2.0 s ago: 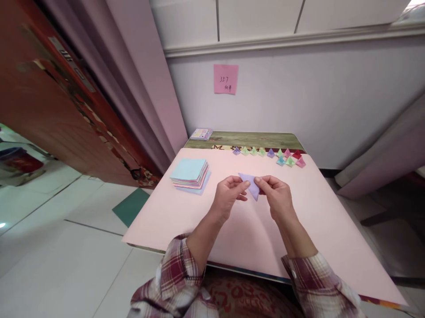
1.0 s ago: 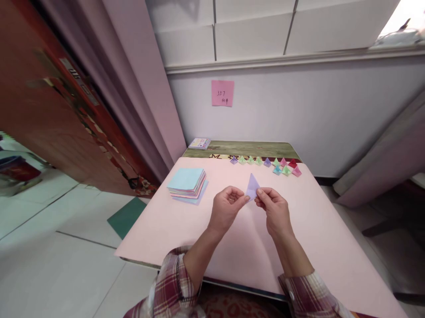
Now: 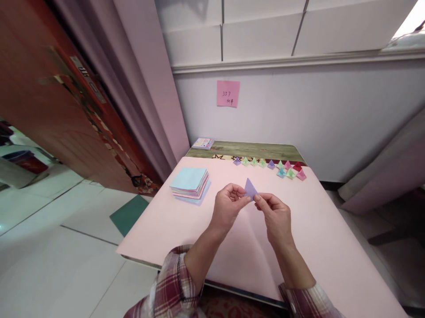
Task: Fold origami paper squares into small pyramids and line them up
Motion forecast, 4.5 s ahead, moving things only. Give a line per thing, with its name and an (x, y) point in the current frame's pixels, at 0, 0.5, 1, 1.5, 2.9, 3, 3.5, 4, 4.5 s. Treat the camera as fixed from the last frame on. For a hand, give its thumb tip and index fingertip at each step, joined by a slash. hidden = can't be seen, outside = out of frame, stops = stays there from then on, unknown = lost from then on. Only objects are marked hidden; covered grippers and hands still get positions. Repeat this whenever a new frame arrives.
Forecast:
purple origami paper pyramid: (250, 189) (255, 191) (258, 191) (263, 184) (251, 170) (252, 168) (251, 167) (250, 166) (253, 170)
left hand: (252, 197)/(244, 194) (259, 199)/(248, 195) (261, 194)/(251, 194) (258, 188)/(260, 187) (250, 168)/(251, 174) (251, 166)/(251, 172) (248, 162)/(247, 170) (249, 160)/(250, 170) (253, 166)/(248, 174)
right hand: (257, 196)/(256, 198) (262, 197)/(261, 199) (266, 194)/(265, 195) (270, 187)/(268, 188) (255, 172)/(250, 172) (255, 170)/(252, 171) (255, 164)/(258, 172) (254, 165)/(254, 174) (257, 166)/(257, 177)

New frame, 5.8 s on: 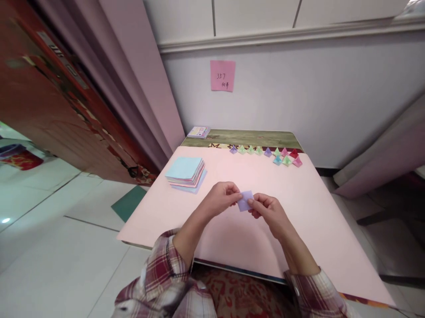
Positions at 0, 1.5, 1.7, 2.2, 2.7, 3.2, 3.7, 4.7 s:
left hand: (246, 197)/(242, 199) (243, 207)/(242, 195) (244, 202)/(244, 197) (243, 201)/(243, 195) (245, 200)/(243, 193) (246, 200)/(241, 193) (234, 190)/(231, 193) (243, 195)/(239, 198)
right hand: (249, 199)/(250, 207) (248, 202)/(248, 194) (249, 200)/(249, 195) (252, 200)/(252, 196) (253, 202)/(255, 196) (254, 202)/(257, 196) (246, 200)/(244, 195) (255, 192)/(250, 191)

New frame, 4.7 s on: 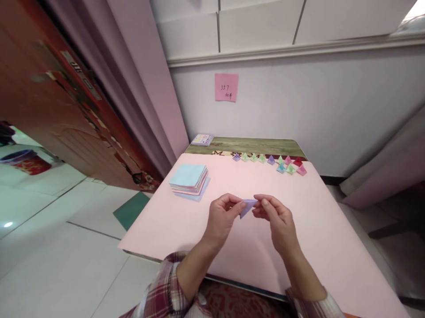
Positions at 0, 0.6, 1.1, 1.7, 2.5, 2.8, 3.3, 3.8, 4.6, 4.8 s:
purple origami paper pyramid: (247, 206) (251, 205) (252, 214) (249, 193) (258, 190) (257, 191) (254, 192) (256, 192) (255, 191) (255, 195)
left hand: (248, 204)/(244, 207) (253, 208)/(248, 208) (251, 216)/(249, 218) (252, 194)/(247, 198) (257, 192)/(253, 193) (257, 193)/(253, 193) (255, 186)/(251, 189) (257, 189)/(251, 190) (257, 190)/(255, 194) (257, 194)/(253, 198)
right hand: (260, 201)/(255, 200) (258, 204)/(257, 209) (253, 210)/(254, 214) (254, 191)/(252, 193) (265, 189)/(261, 191) (264, 190)/(261, 191) (265, 190)/(259, 189) (261, 191)/(259, 191) (263, 192)/(259, 193) (260, 193)/(258, 196)

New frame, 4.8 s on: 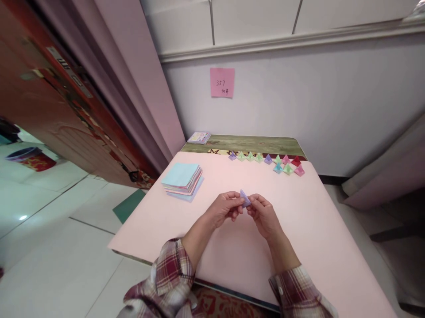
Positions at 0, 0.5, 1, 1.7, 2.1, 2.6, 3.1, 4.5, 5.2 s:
purple origami paper pyramid: (245, 200) (241, 206) (238, 203) (238, 202) (241, 201) (235, 202) (237, 203) (240, 207) (236, 204)
left hand: (245, 199)/(243, 202) (240, 203)/(238, 209) (241, 207)/(237, 195) (239, 195)/(234, 193) (241, 203)/(242, 199) (239, 212)/(237, 198) (242, 209)/(242, 200) (241, 202)/(238, 196) (236, 198)/(234, 203)
right hand: (250, 197)/(248, 200) (243, 203)/(244, 209) (240, 204)/(240, 199) (239, 205)/(241, 209) (240, 204)/(243, 206) (242, 207)/(241, 201) (245, 202)/(244, 203) (244, 203)/(249, 197) (238, 208)/(237, 207)

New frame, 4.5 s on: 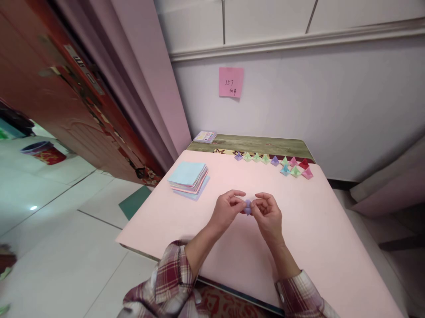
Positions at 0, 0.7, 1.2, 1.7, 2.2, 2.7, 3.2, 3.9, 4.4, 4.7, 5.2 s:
purple origami paper pyramid: (248, 208) (244, 204) (247, 205) (251, 201) (251, 202) (252, 200) (252, 198) (241, 208) stops
left hand: (250, 203)/(246, 196) (244, 198)/(242, 203) (247, 200)/(242, 203) (252, 201)/(249, 203) (256, 204)/(253, 208) (256, 205)/(252, 209) (257, 204)/(253, 207) (230, 204)/(231, 204) (242, 207)/(244, 208) (242, 208)/(244, 209) (237, 207)/(238, 208)
right hand: (252, 203)/(257, 198) (246, 208)/(244, 208) (250, 206)/(247, 207) (255, 201)/(254, 204) (257, 201)/(256, 205) (256, 201)/(255, 203) (256, 201)/(254, 197) (255, 204)/(254, 201) (247, 205)/(244, 204) (246, 207)/(245, 207) (251, 208)/(249, 210)

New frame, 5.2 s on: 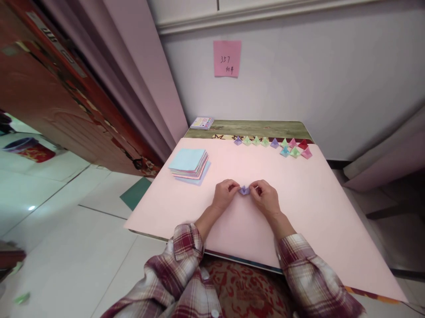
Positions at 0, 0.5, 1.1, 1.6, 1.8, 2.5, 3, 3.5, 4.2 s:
purple origami paper pyramid: (244, 190) (242, 191) (241, 191) (242, 192) (243, 192) (246, 190) (249, 191) (253, 191) (252, 179)
left hand: (239, 188)/(240, 189) (233, 190)/(239, 188) (232, 191)/(242, 192) (238, 193)/(240, 193) (240, 189)/(239, 192) (242, 191)/(241, 188) (241, 189)/(241, 189) (249, 190)/(254, 188) (225, 183)/(229, 184)
right hand: (253, 188)/(251, 190) (253, 193)/(251, 193) (253, 195)/(244, 190) (250, 194)/(248, 194) (247, 190)/(250, 194) (249, 193)/(247, 193) (250, 193)/(245, 193) (265, 185)/(263, 187) (261, 178)/(260, 181)

